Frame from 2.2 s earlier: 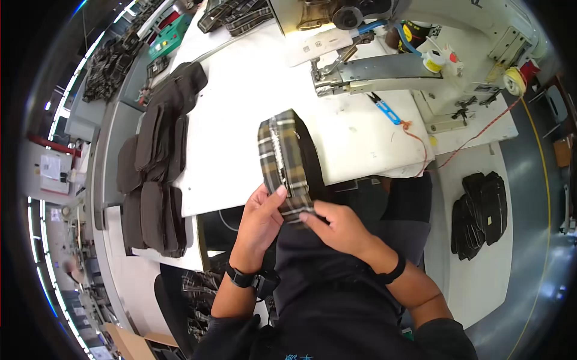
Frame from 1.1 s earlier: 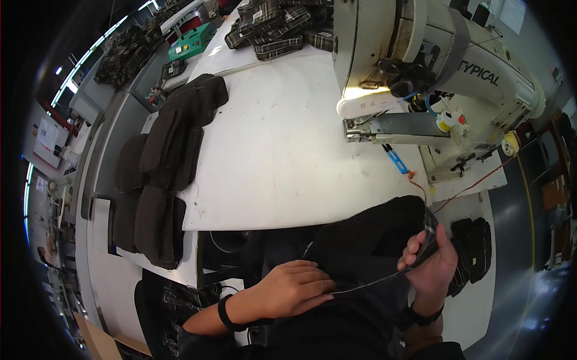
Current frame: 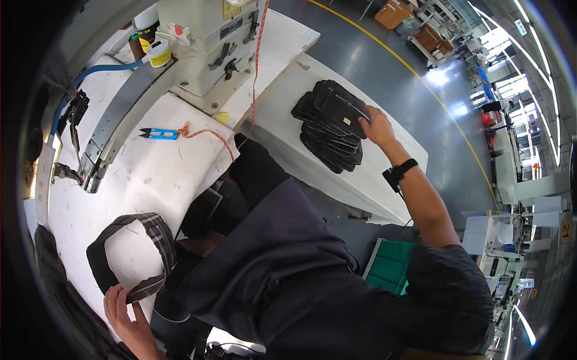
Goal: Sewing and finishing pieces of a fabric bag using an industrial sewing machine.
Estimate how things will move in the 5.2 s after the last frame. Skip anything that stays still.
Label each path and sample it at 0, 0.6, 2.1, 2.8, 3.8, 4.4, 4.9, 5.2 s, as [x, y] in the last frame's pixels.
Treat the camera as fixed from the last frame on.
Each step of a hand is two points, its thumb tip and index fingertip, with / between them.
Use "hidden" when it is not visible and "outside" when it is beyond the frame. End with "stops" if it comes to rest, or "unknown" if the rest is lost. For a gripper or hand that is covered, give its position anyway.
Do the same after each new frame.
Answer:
plaid zippered fabric loop with black lining: [132, 256] [131, 264] [97, 248] [120, 239] [125, 239] [192, 249] [191, 244] [191, 239]
plaid fabric panel with black backing: [346, 110] [340, 109] [93, 317] [108, 309] [108, 308] [119, 276] stops
left hand: [130, 305]/[123, 293] [156, 316]/[140, 305] [95, 268]/[93, 267] [122, 265]/[116, 265] [121, 260]/[118, 257] [113, 257]/[110, 250] stops
right hand: [363, 119]/[367, 104] [347, 132]/[345, 113] [107, 257]/[104, 247] [124, 242]/[129, 233] [126, 244]/[130, 234] [144, 230]/[146, 223] [145, 228]/[147, 222] [143, 226]/[147, 220]

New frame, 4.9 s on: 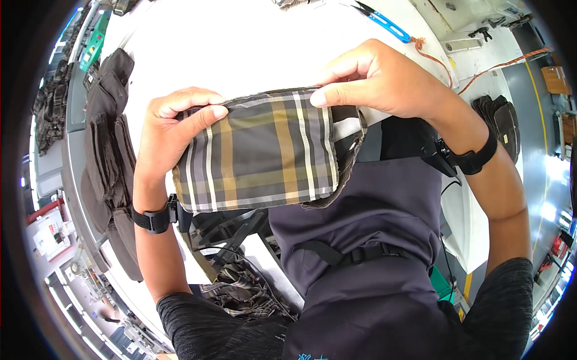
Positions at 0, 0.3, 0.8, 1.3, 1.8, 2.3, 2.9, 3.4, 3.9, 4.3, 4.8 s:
plaid zippered fabric loop with black lining: [350, 157] [352, 152] [353, 152] [356, 158] [356, 144] [354, 157] [353, 160] [314, 139] [314, 142] [348, 146] [368, 176]
plaid fabric panel with black backing: [257, 151] [257, 150] [257, 153] [264, 168] [271, 174] [276, 183] [279, 182] [282, 187] [286, 188] [281, 189] [267, 171]
left hand: [220, 114]/[221, 106] [220, 111]/[221, 105] [221, 114]/[222, 105] [218, 134]/[221, 124] [221, 150]/[220, 135] [224, 167]/[224, 150] [226, 162]/[227, 147] [231, 173]/[232, 156] [231, 175]/[231, 158] [230, 173]/[230, 157] [243, 121]/[248, 111]
right hand: [318, 103]/[314, 96] [315, 98]/[314, 95] [323, 97]/[314, 95] [331, 112]/[329, 118] [336, 112]/[318, 107] [352, 121]/[340, 119] [346, 124]/[336, 121] [352, 148]/[346, 138] [341, 149]/[343, 138] [325, 153]/[330, 129] [279, 120]/[299, 126]

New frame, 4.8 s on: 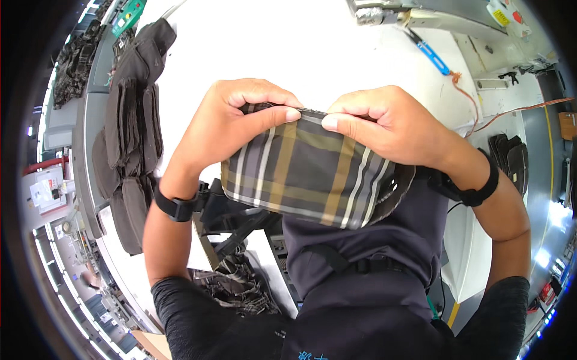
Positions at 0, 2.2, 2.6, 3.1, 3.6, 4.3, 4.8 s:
plaid zippered fabric loop with black lining: [397, 189] [348, 122] [370, 112] [367, 101] [368, 96] [342, 67] [345, 84]
plaid fabric panel with black backing: [305, 169] [328, 50] [350, 38] [335, 25] [327, 25] [319, 9] outside
left hand: [288, 118]/[295, 110] [298, 88]/[312, 38] [321, 88]/[371, 51] [341, 79]/[365, 55] [340, 78]/[366, 39] [303, 33]/[314, 9] [305, 6]/[300, 1]
right hand: [328, 124]/[342, 133] [352, 25]/[353, 51] [378, 87]/[365, 48] [376, 101]/[357, 59] [372, 85]/[356, 44] [363, 85]/[356, 52] [344, 42]/[332, 52]

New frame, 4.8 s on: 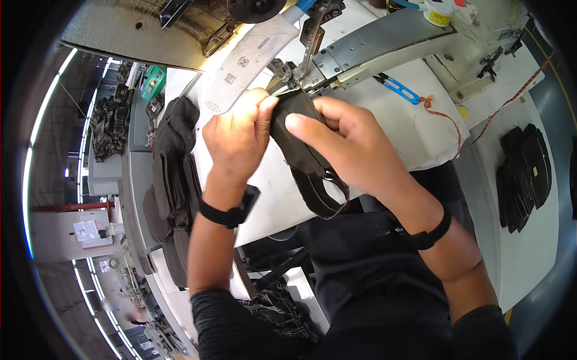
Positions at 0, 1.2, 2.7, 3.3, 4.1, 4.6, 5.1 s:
plaid zippered fabric loop with black lining: [308, 153] [302, 164] [323, 153] [320, 159] [304, 173] [303, 172] [320, 177]
plaid fabric panel with black backing: [275, 92] [284, 91] [272, 111] [275, 114] [274, 105] [275, 107] [274, 113]
left hand: [268, 97]/[262, 97] [279, 114]/[292, 98] [309, 147]/[302, 127] [309, 152]/[307, 134] [274, 136]/[282, 121] [273, 133]/[284, 121] [299, 148]/[296, 129]
right hand: [293, 126]/[294, 132] [307, 118]/[303, 101] [337, 151]/[327, 127] [328, 157]/[320, 131] [317, 144]/[309, 127] [316, 148]/[308, 127] [324, 144]/[312, 142]

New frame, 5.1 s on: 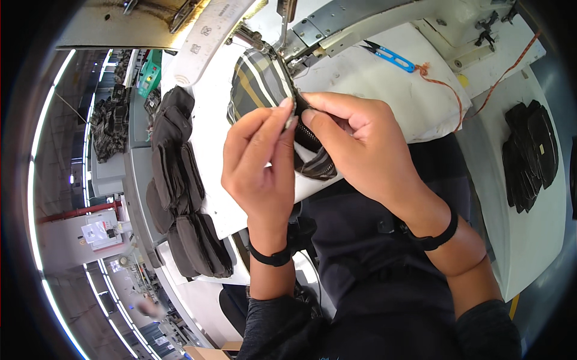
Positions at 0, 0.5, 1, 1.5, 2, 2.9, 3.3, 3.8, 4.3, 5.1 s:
plaid zippered fabric loop with black lining: [312, 151] [321, 148] [302, 119] [297, 113] [285, 123] [277, 127] [276, 128] [298, 126] [326, 148] [332, 140]
plaid fabric panel with black backing: [260, 88] [247, 101] [232, 97] [263, 67] [254, 62] [260, 63] [264, 58] [232, 80] [244, 84] [257, 89]
left hand: [288, 122]/[283, 102] [296, 122]/[293, 97] [281, 94]/[281, 72] [279, 89]/[276, 75] [267, 85]/[260, 71] [261, 90]/[274, 71] [262, 85]/[274, 68] [276, 86]/[274, 71] [290, 88]/[281, 70] [300, 111]/[288, 81]
right hand: [313, 115]/[302, 115] [317, 111]/[298, 96] [301, 83]/[290, 71] [301, 90]/[293, 78] [323, 123]/[309, 98] [301, 99]/[292, 81] [299, 96]/[290, 81] [295, 93]/[286, 87] [296, 91]/[282, 84] [312, 110]/[305, 109]

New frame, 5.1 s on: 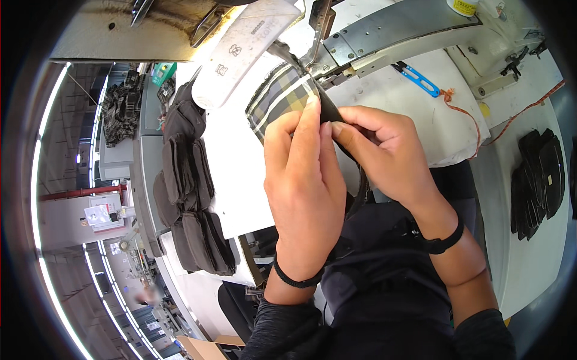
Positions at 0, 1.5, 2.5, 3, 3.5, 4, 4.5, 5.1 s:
plaid zippered fabric loop with black lining: [353, 162] [346, 158] [336, 143] [320, 123] [322, 117] [313, 116] [295, 131] [301, 129]
plaid fabric panel with black backing: [281, 101] [284, 106] [284, 96] [293, 80] [287, 76] [286, 84] [288, 78] [292, 78]
left hand: [324, 130]/[316, 98] [334, 128]/[325, 106] [321, 118]/[316, 94] [307, 105]/[302, 85] [299, 106]/[300, 88] [295, 118]/[275, 86] [252, 104]/[281, 84] [278, 110]/[303, 94]
right hand: [336, 129]/[328, 126] [343, 117]/[329, 101] [339, 111]/[327, 97] [322, 112]/[318, 100] [336, 125]/[331, 98] [310, 112]/[315, 98] [311, 100]/[325, 97] [318, 116]/[322, 99]

